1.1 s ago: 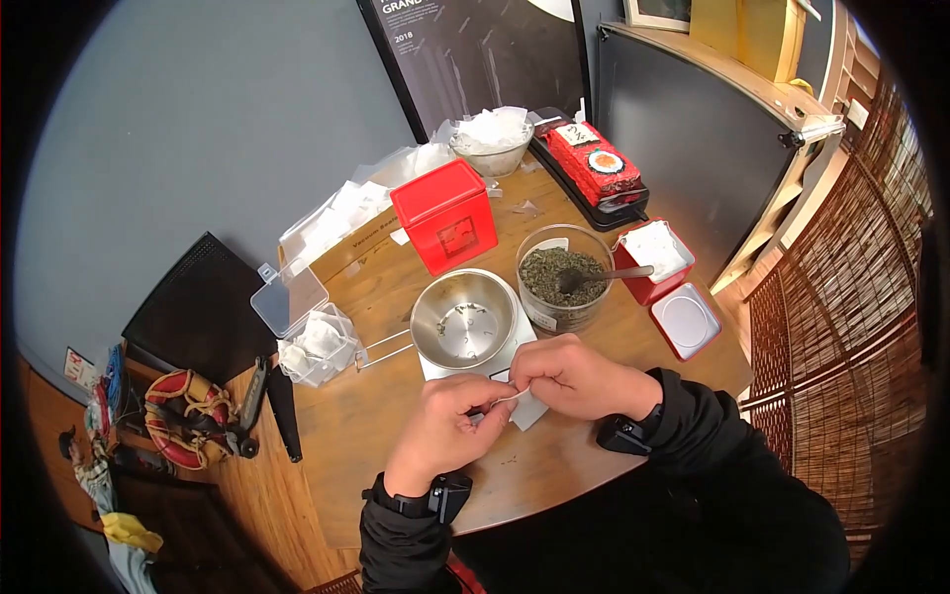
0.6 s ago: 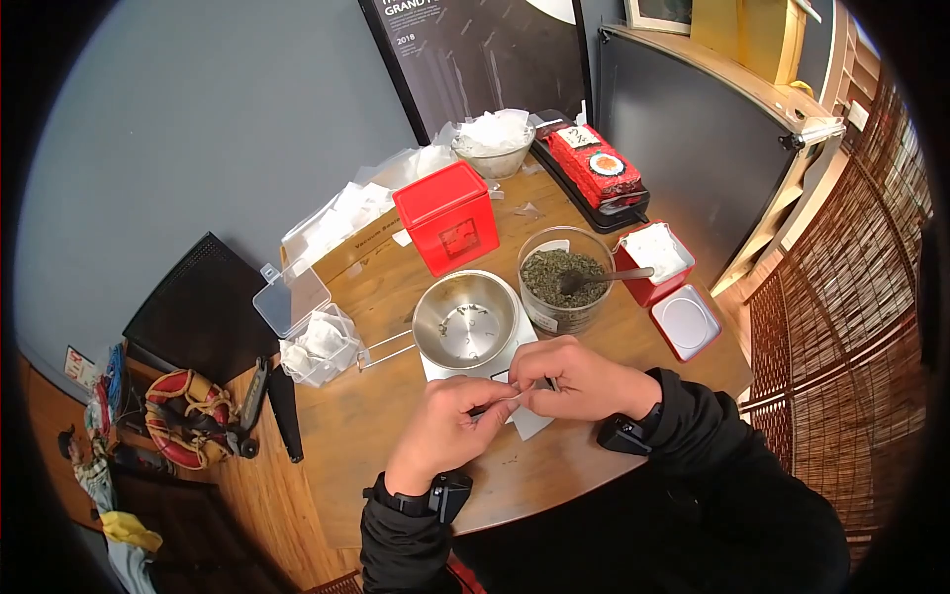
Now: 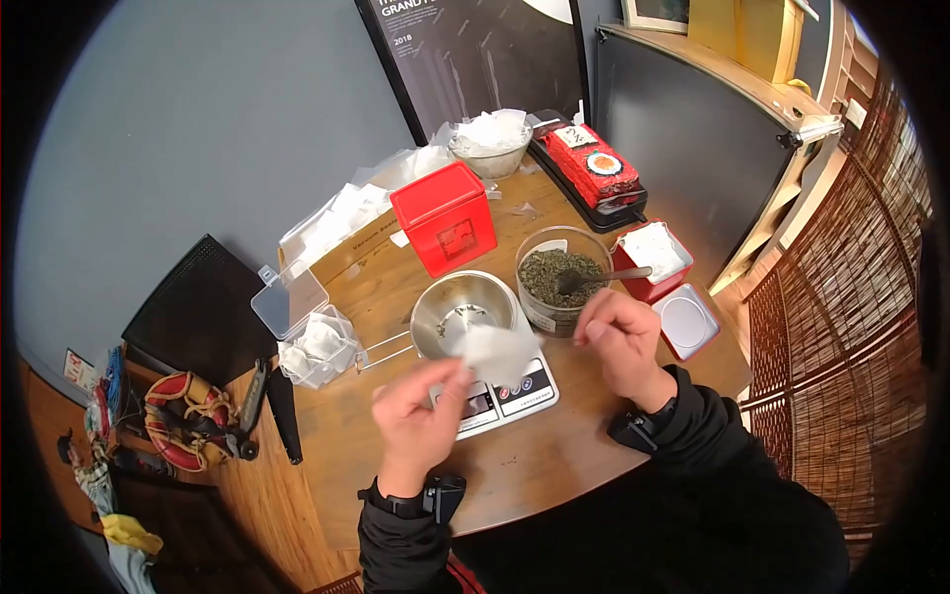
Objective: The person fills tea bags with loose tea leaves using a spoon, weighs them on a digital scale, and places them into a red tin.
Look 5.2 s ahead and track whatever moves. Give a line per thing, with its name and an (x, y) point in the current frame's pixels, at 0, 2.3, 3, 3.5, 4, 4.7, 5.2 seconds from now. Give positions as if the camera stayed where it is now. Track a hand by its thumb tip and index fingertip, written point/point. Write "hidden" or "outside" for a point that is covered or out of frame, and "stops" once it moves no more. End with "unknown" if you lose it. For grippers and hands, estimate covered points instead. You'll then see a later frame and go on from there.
white tea bag: (496, 353) hidden (448, 327) stops
metal spoon: (603, 278) (609, 272) (610, 271) (608, 273) (553, 281) (535, 311) (534, 311)
right hand: (584, 326)/(588, 337) (648, 258)/(631, 261) (656, 256)/(634, 261) (656, 257)/(634, 261) (619, 249)/(592, 260) (583, 276)/(557, 292) (583, 275)/(558, 290)

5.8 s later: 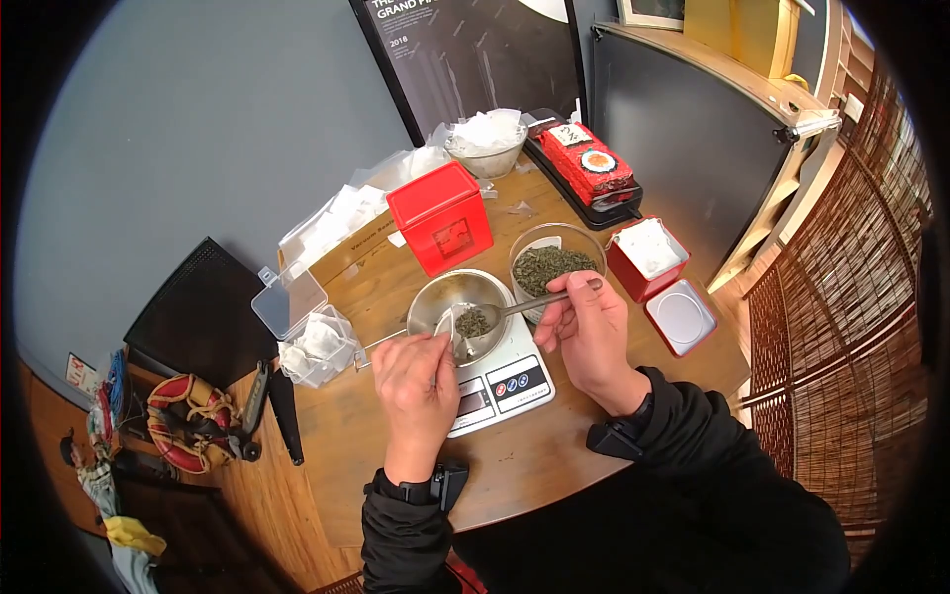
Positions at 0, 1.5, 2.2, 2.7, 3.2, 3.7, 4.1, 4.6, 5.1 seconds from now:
left hand: (444, 349)/(445, 338) (450, 349)/(448, 344) (452, 350)/(449, 344) (455, 349)/(451, 345) (457, 349)/(452, 350) (459, 349)/(455, 347) (462, 349)/(459, 348) stops
right hand: (577, 276)/(553, 286) (573, 283)/(549, 291) (559, 288)/(540, 297) (562, 284)/(543, 293) (564, 284)/(545, 293) (563, 283)/(544, 293) (552, 291)/(537, 301) stops

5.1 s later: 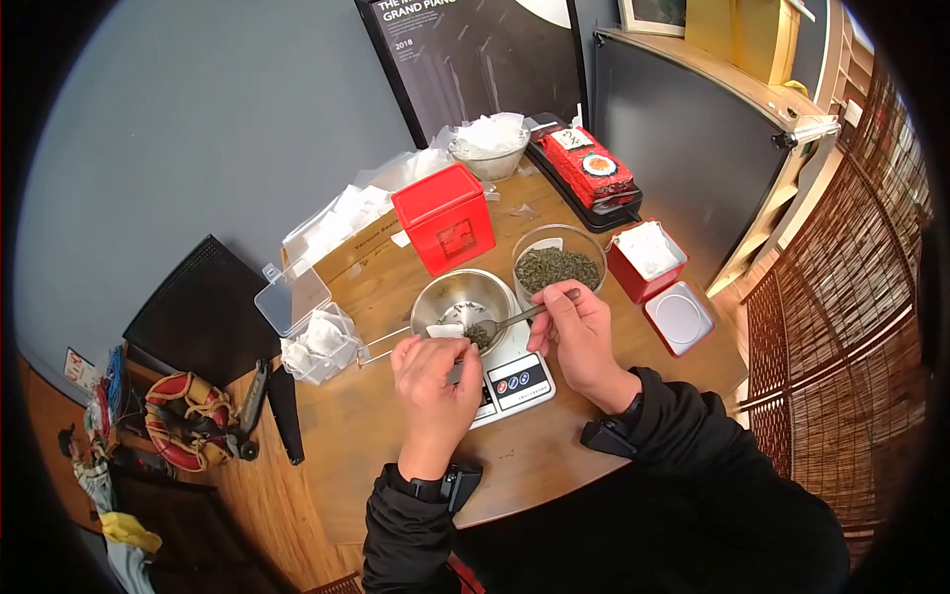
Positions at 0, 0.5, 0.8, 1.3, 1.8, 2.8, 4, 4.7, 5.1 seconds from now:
metal spoon: (520, 316) (520, 316) (521, 315) (522, 314) (524, 312) (516, 312) (512, 317) (506, 316) (491, 313)
left hand: (470, 349)/(466, 347) (471, 349)/(465, 348) (468, 351)/(464, 346) (434, 345)/(432, 338) (442, 350)/(429, 341) (450, 346)/(448, 345) (456, 345)/(456, 340) (460, 342)/(454, 323) (454, 339)/(443, 321)
right hand: (550, 289)/(536, 300) (550, 289)/(537, 299) (551, 289)/(537, 299) (554, 288)/(539, 298) (556, 287)/(540, 296) (555, 287)/(536, 294) (533, 314)/(520, 308) (498, 322)/(500, 312) (467, 318)/(477, 312)

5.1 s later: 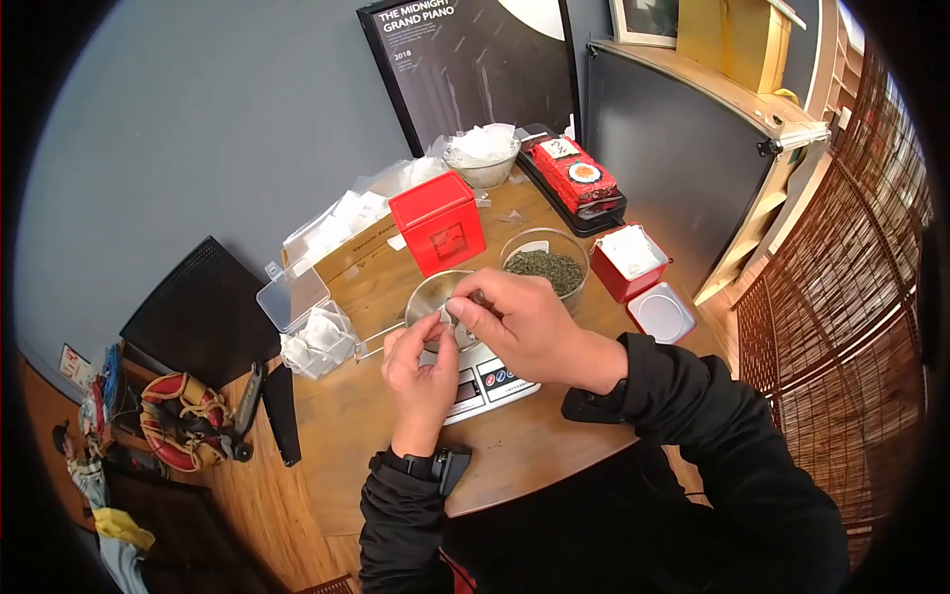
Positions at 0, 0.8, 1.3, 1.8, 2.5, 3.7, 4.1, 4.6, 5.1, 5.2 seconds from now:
metal spoon: (477, 303) (464, 301) (520, 281) (574, 268) (582, 270) (543, 302) (530, 305) (499, 306) (471, 316) (469, 315)
left hand: (445, 332)/(435, 315) (437, 330)/(424, 313) (423, 320)/(408, 305) (420, 317)/(405, 303) (438, 324)/(424, 310) (448, 328)/(440, 312) (454, 331)/(447, 317) (455, 331)/(451, 321) (441, 329)/(436, 322) (436, 329)/(430, 319)
right hand: (455, 306)/(464, 302) (448, 301)/(465, 295) (538, 281)/(534, 273) (585, 253)/(581, 253) (605, 256)/(593, 263) (588, 279)/(570, 288) (568, 283)/(552, 291) (506, 295)/(500, 298) (470, 322)/(470, 312) (472, 322)/(471, 313)

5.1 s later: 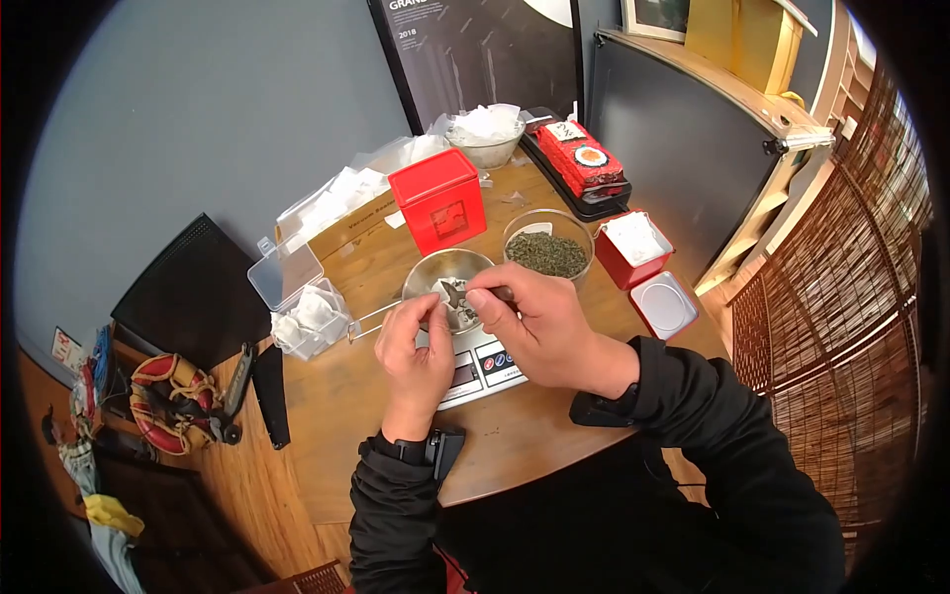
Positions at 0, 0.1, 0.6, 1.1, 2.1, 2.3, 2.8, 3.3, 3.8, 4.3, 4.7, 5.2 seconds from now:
metal spoon: (475, 294) (474, 293) (583, 244) (582, 259) (591, 256) (587, 264) (523, 285) (498, 293) (480, 291) (474, 290) (563, 261) (570, 267)
left hand: (440, 309)/(435, 300) (436, 308)/(429, 297) (431, 307)/(422, 292) (434, 308)/(423, 293) (434, 309)/(423, 293) (435, 309)/(424, 294) (436, 310)/(426, 295) (439, 310)/(431, 295) (439, 310)/(429, 293) (436, 310)/(424, 293) (422, 304)/(404, 289) (421, 302)/(408, 285)
right hand: (474, 300)/(474, 290) (477, 300)/(476, 291) (603, 234)/(591, 236) (612, 244)/(596, 251) (639, 245)/(619, 248) (632, 250)/(612, 254) (569, 264)/(546, 271) (520, 283)/(509, 280) (481, 292)/(486, 286) (482, 294)/(484, 287) (587, 262)/(578, 254) (592, 263)/(583, 261)

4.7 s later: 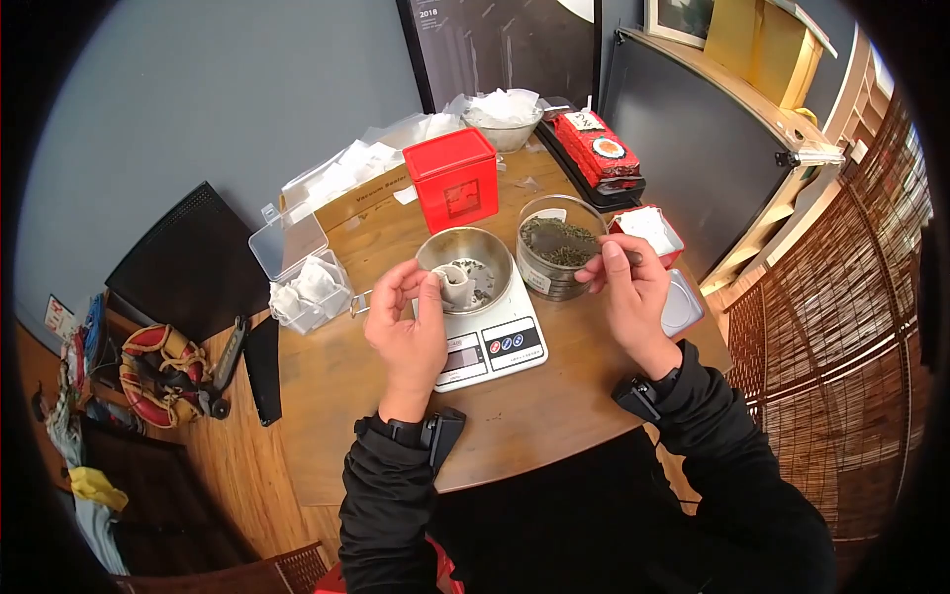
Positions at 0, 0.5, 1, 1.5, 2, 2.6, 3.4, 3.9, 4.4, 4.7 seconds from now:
white tea bag: (453, 285) (453, 283) (445, 288) (441, 293) (302, 276) (319, 279) stops
steel cup with wire handle: (463, 272) (463, 272) (463, 272) (463, 272) (463, 272) (463, 272) (463, 271) (454, 263) (450, 257) (456, 250)
left hand: (434, 280)/(416, 263) (433, 278)/(421, 259) (423, 276)/(423, 254) (407, 285)/(419, 277) (277, 289)/(282, 280) (288, 284)/(273, 278) (385, 284)/(375, 287) (420, 306)/(408, 296) (446, 321)/(439, 319) (445, 302)/(438, 317)

